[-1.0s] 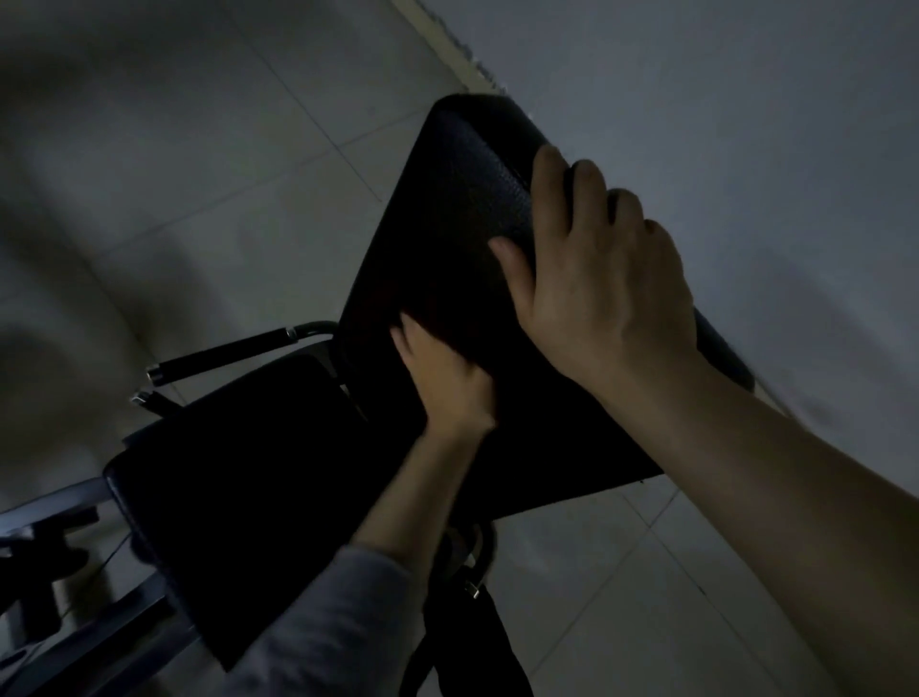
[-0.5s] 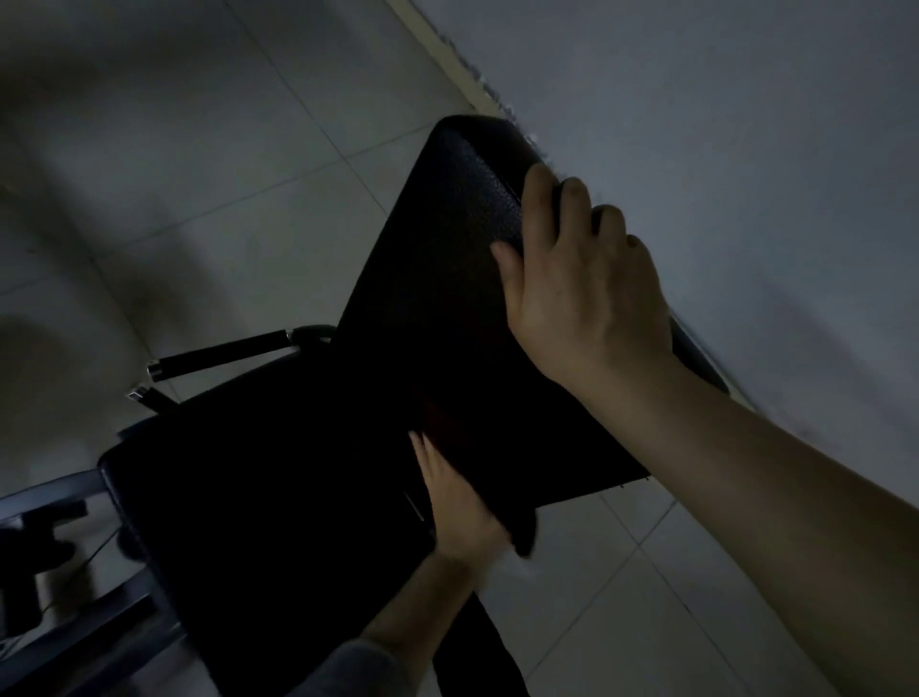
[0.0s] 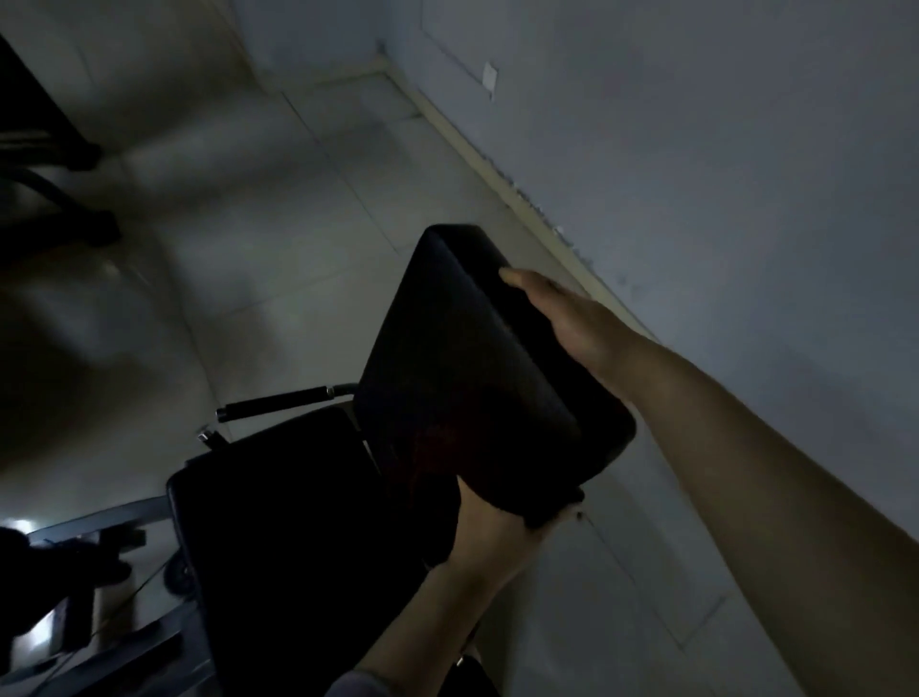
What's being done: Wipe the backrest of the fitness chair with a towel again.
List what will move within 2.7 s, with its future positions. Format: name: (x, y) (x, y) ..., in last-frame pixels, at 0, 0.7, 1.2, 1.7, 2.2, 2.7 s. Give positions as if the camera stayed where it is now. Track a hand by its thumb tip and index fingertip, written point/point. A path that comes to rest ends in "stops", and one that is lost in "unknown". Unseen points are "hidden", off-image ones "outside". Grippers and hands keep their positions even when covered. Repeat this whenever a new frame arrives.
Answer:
dark towel: (481, 467) (575, 352) (377, 593) hidden hidden outside
left hand: (577, 494)/(566, 454) (599, 342)/(601, 346) (398, 613)/(390, 547) unknown
right hand: (535, 263)/(513, 264) (600, 440)/(613, 432) (485, 559)/(485, 544) unknown

